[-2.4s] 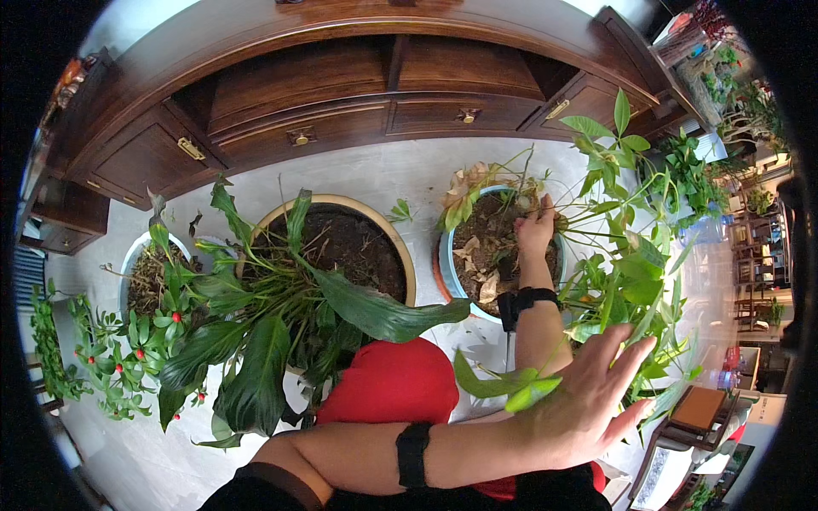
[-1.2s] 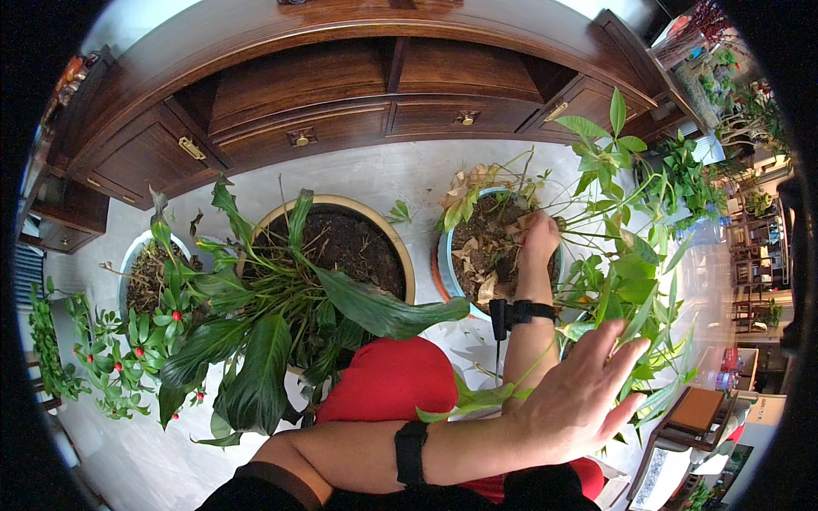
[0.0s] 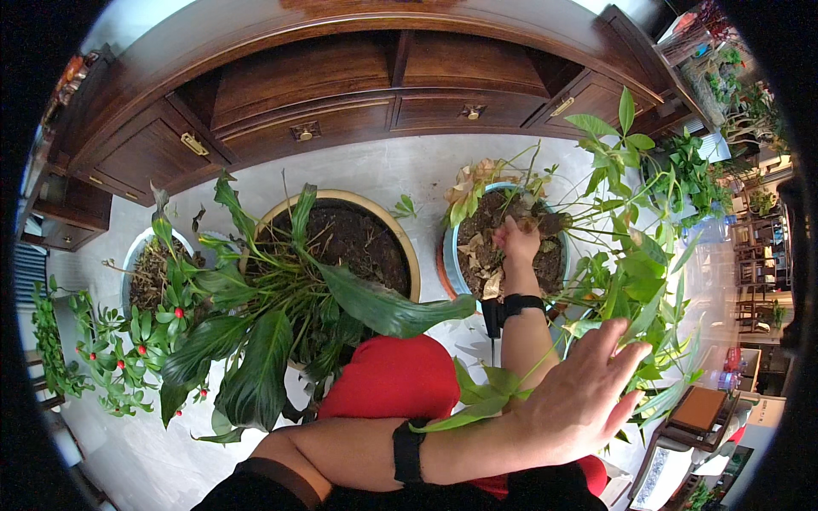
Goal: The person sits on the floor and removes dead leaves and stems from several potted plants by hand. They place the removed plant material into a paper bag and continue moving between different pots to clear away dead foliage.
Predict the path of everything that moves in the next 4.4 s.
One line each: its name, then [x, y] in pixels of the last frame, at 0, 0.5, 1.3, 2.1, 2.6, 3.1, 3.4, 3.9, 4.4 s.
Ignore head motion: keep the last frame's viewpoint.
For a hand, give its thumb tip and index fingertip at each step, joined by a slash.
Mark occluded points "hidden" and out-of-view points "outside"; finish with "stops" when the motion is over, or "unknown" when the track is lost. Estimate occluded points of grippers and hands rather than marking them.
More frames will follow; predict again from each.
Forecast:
handful of dry brown leaves: [486, 253] [494, 245] [496, 245] [478, 248] [489, 265] [487, 280] [481, 263] [493, 298] [564, 427]
left hand: [634, 393]/[647, 334] [634, 394]/[646, 339] [631, 396]/[639, 342] [629, 389]/[641, 339] [625, 382]/[639, 335] [623, 378]/[634, 342] [623, 376]/[633, 340] [622, 368]/[628, 334] [633, 373]/[638, 360]
right hand: [508, 216]/[517, 218] [488, 238]/[512, 235] [487, 249]/[500, 245] [474, 249]/[487, 241] [486, 271]/[492, 258] [487, 281]/[484, 272] [480, 266]/[478, 250] [485, 301]/[489, 288] [552, 401]/[557, 388]

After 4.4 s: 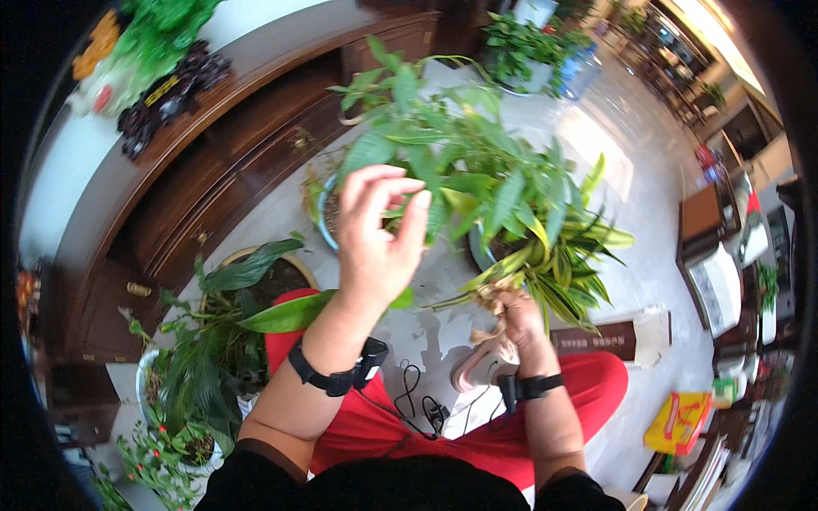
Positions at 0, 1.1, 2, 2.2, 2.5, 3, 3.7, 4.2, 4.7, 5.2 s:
withered stems with yellow-brown leaves: [314, 189] [314, 189] [314, 189] [314, 189] [323, 193] [327, 199] [319, 198] [297, 204] [307, 211] [307, 211]
left hand: [424, 199]/[414, 187] [457, 241]/[453, 231] [279, 185]/[284, 179] [313, 157]/[316, 153] [330, 161]/[334, 157] [326, 160]/[331, 159] [310, 152]/[319, 147] [298, 152]/[304, 147] [315, 146]/[316, 150] [306, 144]/[316, 143]
right hand: [495, 295]/[491, 282] [664, 319]/[661, 325] [472, 289]/[473, 280] [474, 283]/[475, 276] [469, 278]/[470, 271] [468, 280]/[467, 273] [472, 286]/[471, 275] [472, 288]/[471, 276] stops

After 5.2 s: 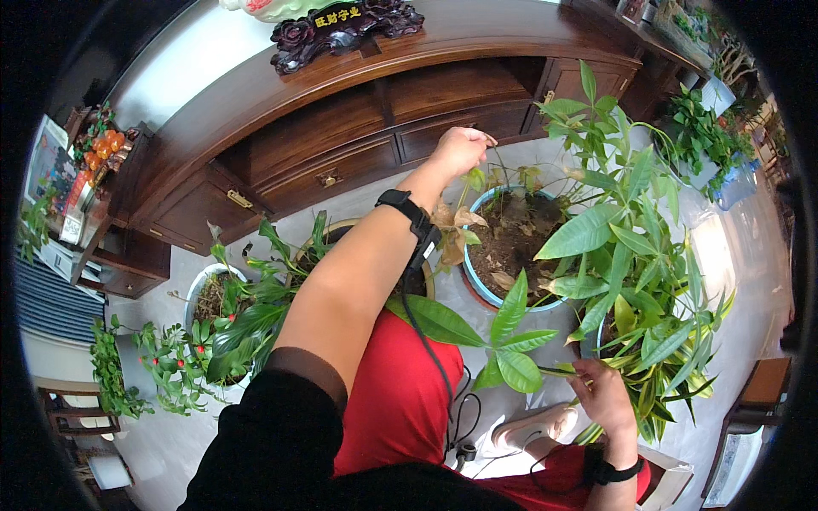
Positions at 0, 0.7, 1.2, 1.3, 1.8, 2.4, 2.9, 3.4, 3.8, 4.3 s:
withered stems with yellow-brown leaves: [459, 217] [456, 187] [450, 224] [451, 221] [456, 207] [462, 191] [474, 196] [474, 197] hidden hidden
left hand: [484, 144]/[494, 148] [422, 105]/[435, 94] [491, 164]/[489, 148] [495, 166]/[502, 150] [507, 198]/[508, 186] [493, 167]/[496, 168] [501, 151]/[502, 150] [515, 155]/[508, 160] [516, 167]/[513, 168] [519, 171]/[519, 173]

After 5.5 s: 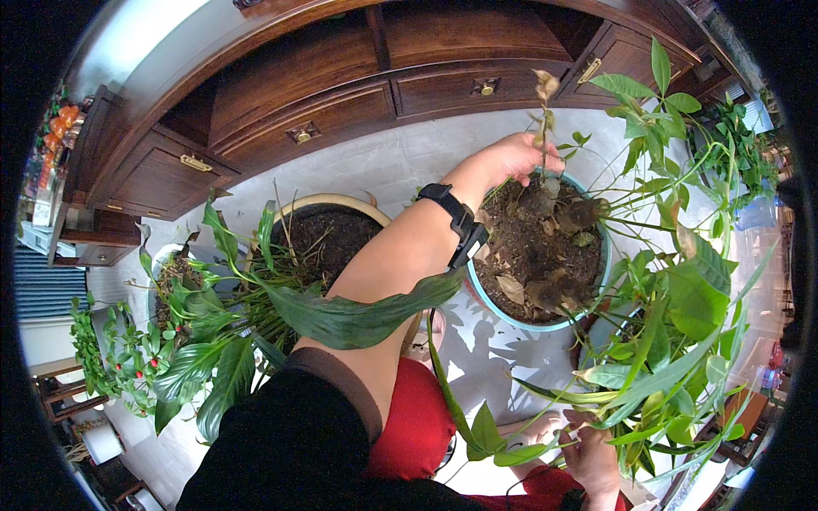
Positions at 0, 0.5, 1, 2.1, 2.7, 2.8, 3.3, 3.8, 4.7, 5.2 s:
withered stems with yellow-brown leaves: [479, 253] [492, 262] [502, 268] [508, 270] [510, 286] [516, 287] [535, 297] [536, 292] [511, 285] [511, 288]
left hand: [563, 166]/[555, 159] [568, 175]/[557, 174] [552, 168]/[552, 171] [546, 175]/[539, 179] [535, 189]/[536, 188] [548, 202]/[552, 187] [552, 198]/[555, 212] [518, 206]/[522, 210] [552, 202]/[541, 175] [541, 209]/[528, 183]
right hand: [562, 436]/[569, 421] [560, 438]/[570, 425] [559, 439]/[569, 418] [560, 440]/[564, 440] [561, 447]/[568, 430] [561, 448]/[566, 432] [556, 447]/[565, 433] [556, 447]/[564, 433] [552, 445]/[562, 428] [562, 453]/[570, 431]

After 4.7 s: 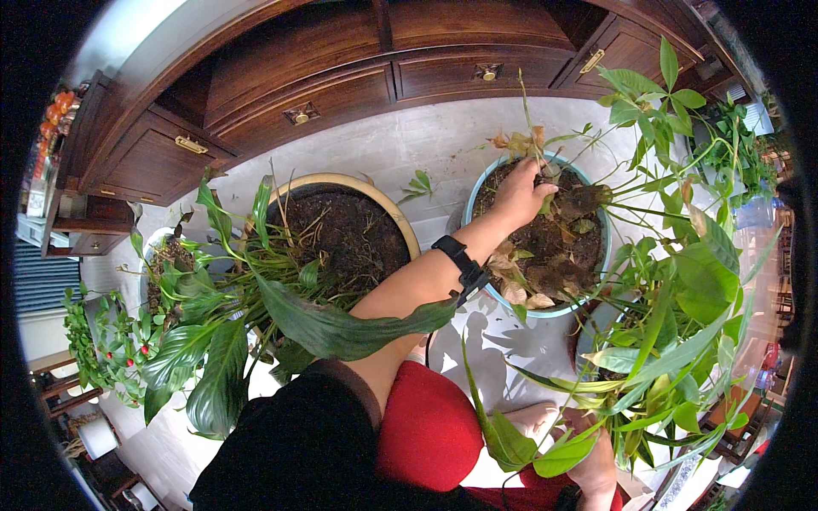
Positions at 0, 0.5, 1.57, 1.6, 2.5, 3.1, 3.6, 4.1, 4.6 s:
withered stems with yellow-brown leaves: [511, 271] [511, 273] [508, 263] [506, 265] [466, 301] [462, 277] [449, 249] [441, 245] hidden
left hand: [554, 188]/[543, 161] [543, 194]/[530, 168] [518, 159]/[525, 168] [514, 159]/[521, 168] [507, 244]/[496, 243] [481, 244]/[476, 233] [499, 191]/[488, 187] [548, 89]/[520, 92] unknown
right hand: [553, 434]/[563, 417] [562, 443]/[571, 420] [562, 442]/[569, 425] [562, 441]/[570, 427] [548, 462]/[562, 443] [547, 464]/[560, 446] [548, 460]/[561, 441] [552, 449]/[565, 428] [590, 507]/[644, 478]

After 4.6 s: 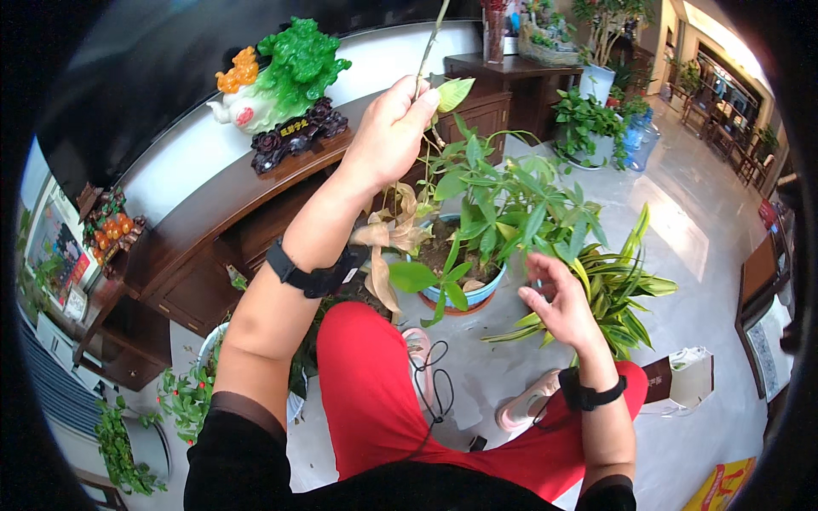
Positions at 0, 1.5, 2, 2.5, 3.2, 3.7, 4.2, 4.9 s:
withered stems with yellow-brown leaves: [394, 217] [611, 368] [639, 391] [710, 362] [681, 381] hidden hidden hidden
left hand: [434, 96]/[428, 110] [645, 270]/[646, 278] [650, 361]/[649, 355] [645, 355]/[653, 327] [528, 368]/[523, 357] [513, 302]/[502, 297] [494, 370]/[492, 358] [496, 338]/[492, 330]
right hand: [522, 296]/[532, 258] [624, 334]/[615, 332] [673, 349]/[658, 343] [743, 327]/[731, 339] [695, 357]/[697, 362] [560, 352]/[559, 343] [461, 347]/[471, 337] [458, 365]/[463, 363]

